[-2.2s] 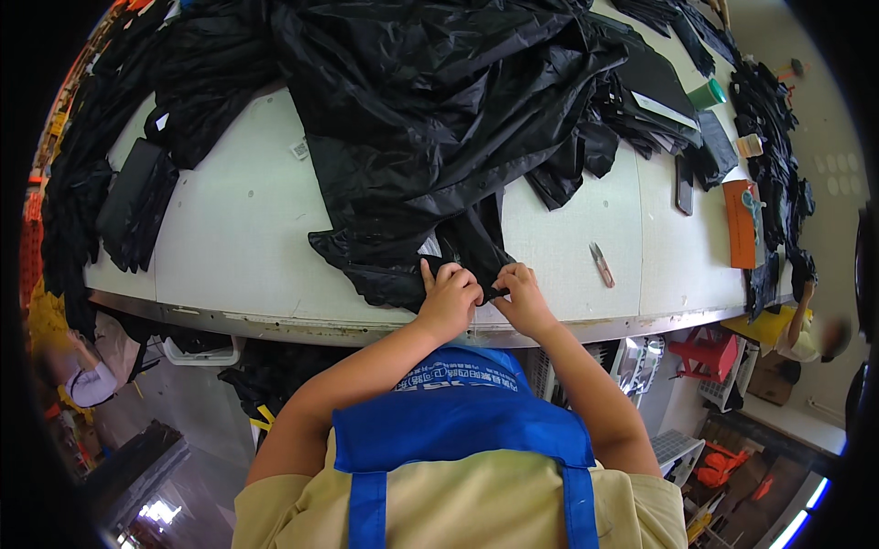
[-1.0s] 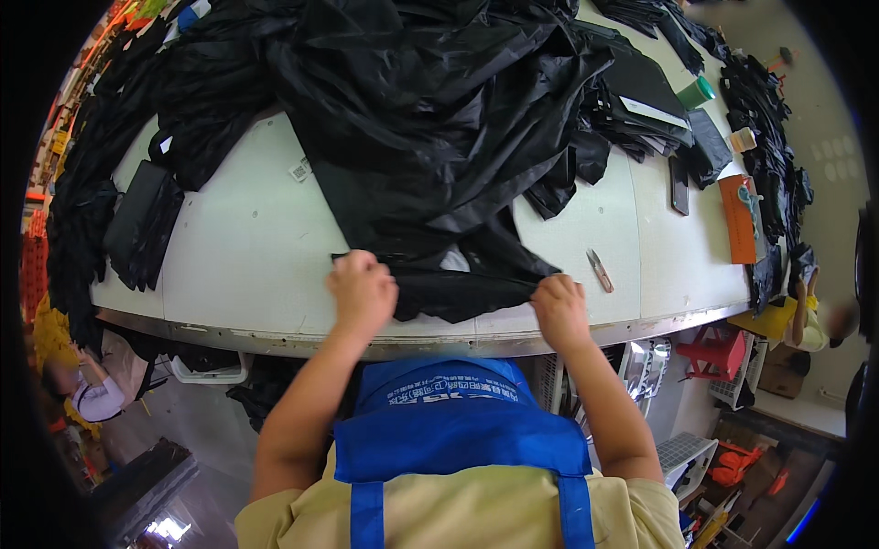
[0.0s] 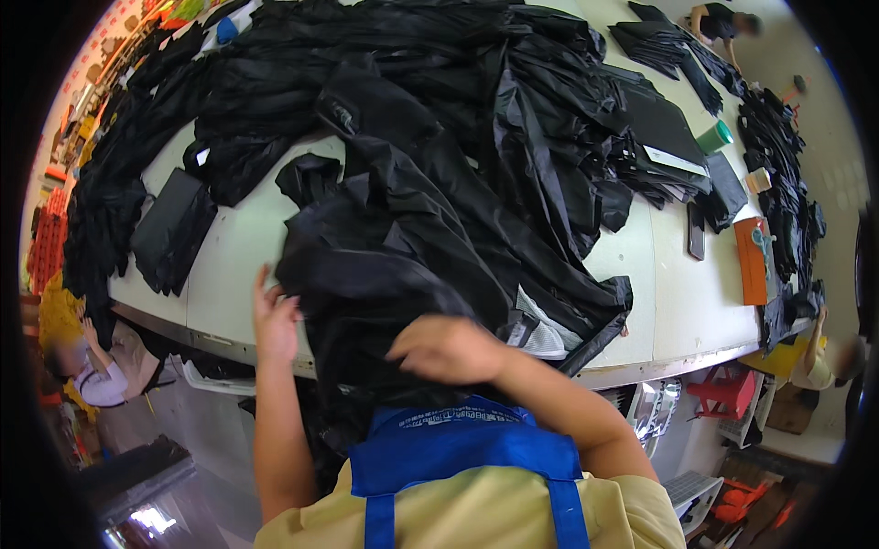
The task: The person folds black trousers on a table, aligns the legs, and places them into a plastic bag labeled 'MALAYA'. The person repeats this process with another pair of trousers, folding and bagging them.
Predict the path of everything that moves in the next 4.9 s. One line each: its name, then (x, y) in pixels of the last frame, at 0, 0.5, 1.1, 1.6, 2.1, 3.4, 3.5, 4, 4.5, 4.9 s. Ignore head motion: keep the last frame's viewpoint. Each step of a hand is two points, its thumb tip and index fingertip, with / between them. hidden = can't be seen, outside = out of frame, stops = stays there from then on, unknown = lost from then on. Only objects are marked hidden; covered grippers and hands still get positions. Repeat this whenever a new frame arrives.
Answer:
black zippered rain jacket: (419, 268) (382, 278) (322, 276) (310, 279) (300, 295) (356, 279) (365, 279) (375, 290) (402, 281) (429, 250)
left hand: (295, 300)/(271, 266) (237, 340)/(247, 320) (226, 340)/(240, 316) (238, 372)/(244, 340) (258, 364)/(255, 351) (324, 355)/(322, 349) (333, 353)/(330, 351) (182, 342)/(182, 344) (324, 252)/(303, 245) (325, 235)/(313, 230)
right hand: (421, 363)/(405, 352) (447, 265)/(455, 234) (320, 352)/(309, 305) (349, 363)/(302, 351) (304, 392)/(284, 333) (372, 365)/(363, 353) (377, 366)/(366, 350) (443, 219)/(463, 186) (490, 184)/(501, 191) (577, 120)/(570, 120)

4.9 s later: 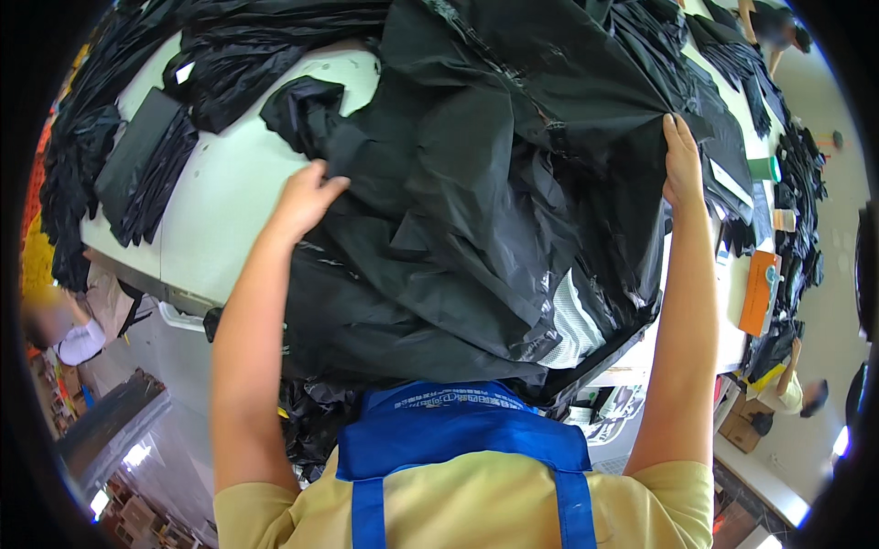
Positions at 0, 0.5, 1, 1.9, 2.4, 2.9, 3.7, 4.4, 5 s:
black zippered rain jacket: (474, 220) (478, 188) (459, 211) (416, 267) (399, 273) (369, 282) (331, 316) (269, 353) (280, 353)
left hand: (337, 178)/(321, 167) (395, 163)/(388, 89) (430, 117)/(416, 97) (362, 212)/(339, 177) (293, 319)/(289, 317) (283, 324)/(258, 315) (286, 362)/(266, 351) (252, 405)/(222, 391) (200, 397)/(179, 388)
right hand: (672, 118)/(660, 112) (679, 163)/(673, 150) (480, 326)/(458, 301) (535, 315)/(532, 307) (512, 359)/(516, 345) (526, 384)/(513, 383) (298, 346)/(285, 338) (289, 428)/(279, 419) (330, 420)/(320, 415)

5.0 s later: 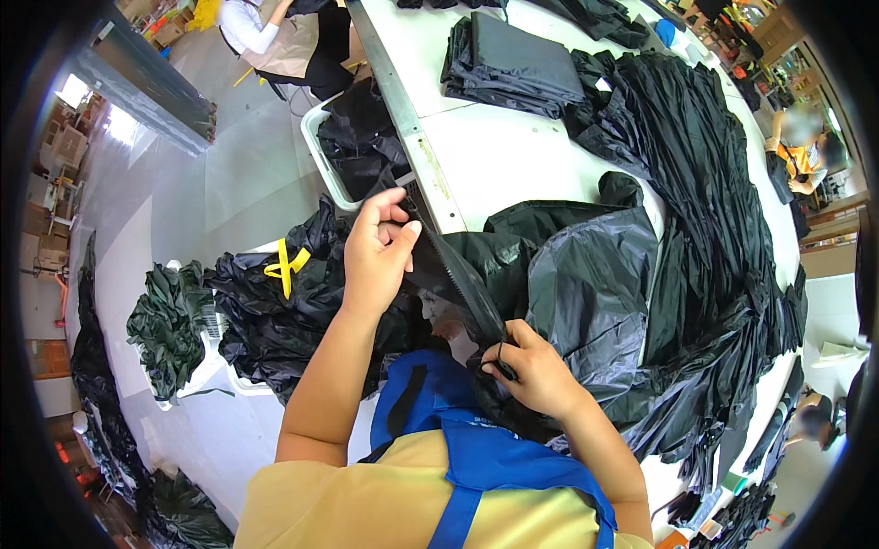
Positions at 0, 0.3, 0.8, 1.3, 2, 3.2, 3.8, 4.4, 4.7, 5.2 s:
black zippered rain jacket: (577, 309) (586, 309) (595, 326) (597, 328) (650, 340) (666, 339) (704, 362) (607, 356) (687, 374) (719, 398)
left hand: (415, 228)/(402, 194) (424, 223)/(420, 213) (442, 231)/(442, 221) (442, 241)/(444, 238) (633, 331)/(643, 331) (636, 371)/(653, 374) (618, 420)/(646, 404) (552, 280)/(559, 254) (718, 189)/(693, 167) (816, 317)/(811, 290)
right hand: (489, 370)/(491, 359) (499, 378)/(501, 367) (505, 388)/(508, 376) (511, 395)/(513, 382) (649, 361)/(661, 334) (641, 389)/(669, 368) (677, 384)/(708, 385) (662, 421)/(662, 423) (748, 445)/(752, 445) (745, 356)/(727, 356)

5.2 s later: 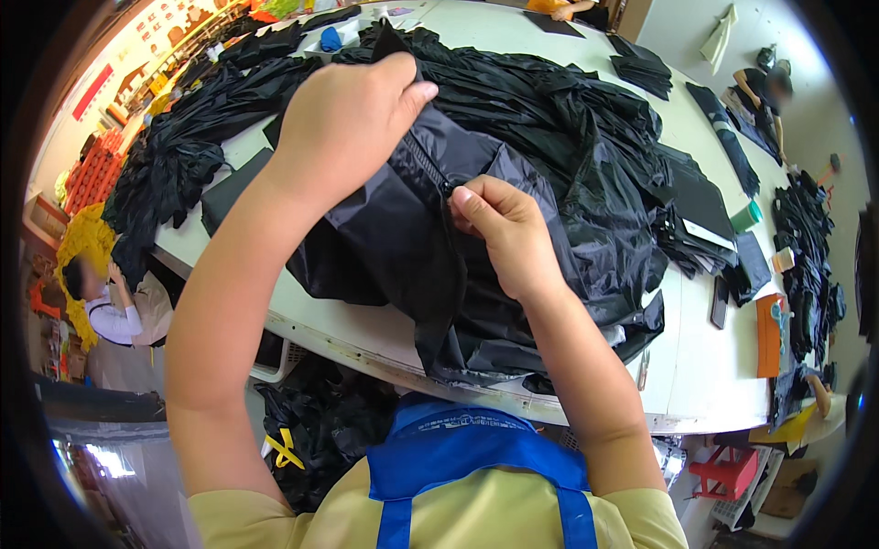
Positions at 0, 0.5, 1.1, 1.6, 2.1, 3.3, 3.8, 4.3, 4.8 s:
black zippered rain jacket: (460, 254) (513, 171) (506, 283) (501, 286) (493, 289) (450, 294) (509, 293) (484, 292) (462, 282)
small thread snips: (643, 369) (643, 369) (643, 369) (643, 369) hidden hidden hidden hidden (448, 324)
left hand: (430, 87)/(385, 96) outside (406, 260)/(398, 242) (572, 367)/(558, 362) (416, 290)/(404, 294) (379, 339)/(360, 326) (388, 349)/(378, 323) (403, 345)/(382, 311) (414, 342)/(390, 312)
right hand: (456, 196)/(452, 214) (635, 318)/(634, 332) (594, 352)/(596, 362) (581, 372)/(582, 367) (590, 382)/(607, 340) (436, 397)/(429, 381) (688, 374)/(695, 367) (661, 388)/(662, 384) (461, 352)/(458, 329)

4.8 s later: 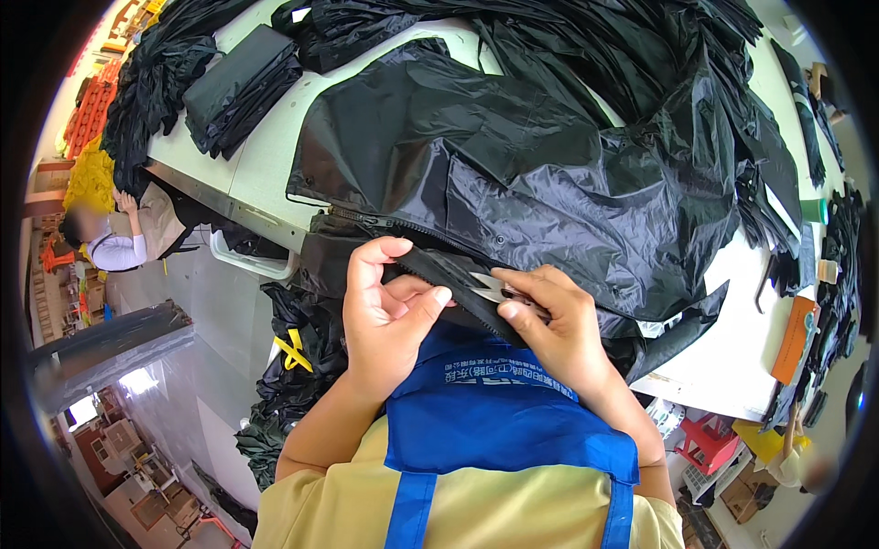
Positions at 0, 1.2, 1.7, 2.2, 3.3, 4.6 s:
black zippered rain jacket: (522, 206) (528, 205) (522, 204) (517, 197) (546, 140) (554, 224)
small thread snips: (503, 292) (506, 310) (673, 302) (728, 296) stops
left hand: (441, 292)/(408, 245) (427, 289)/(390, 242) (334, 234)/(312, 215) (343, 185)/(345, 185) unknown
right hand: (507, 310)/(507, 273) (499, 329)/(498, 294) (738, 281)/(742, 280) (498, 279)/(486, 261) (728, 354)/(725, 366) (643, 342)/(637, 342)

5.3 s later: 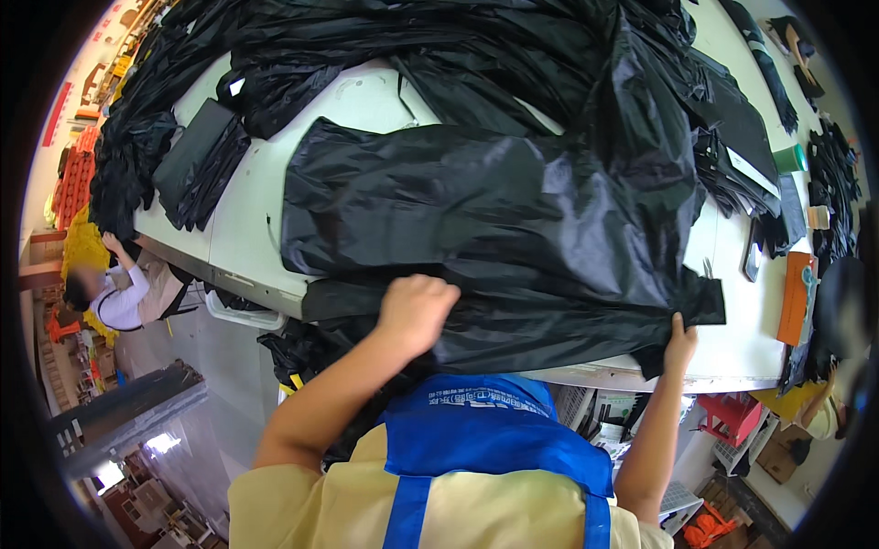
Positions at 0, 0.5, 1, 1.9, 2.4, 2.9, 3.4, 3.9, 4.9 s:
black zippered rain jacket: (494, 240) (482, 238) (465, 234) (474, 186) (502, 162) (492, 163) (488, 164) (489, 207) (531, 194)
left hand: (442, 310)/(445, 300) (322, 264)/(322, 260) (322, 280)/(324, 273) (234, 128)/(249, 125) (184, 8)/(197, 5) unknown
right hand: (674, 312)/(673, 318) (459, 291)/(462, 277) (470, 286)/(479, 279) (799, 197)/(795, 180) unknown

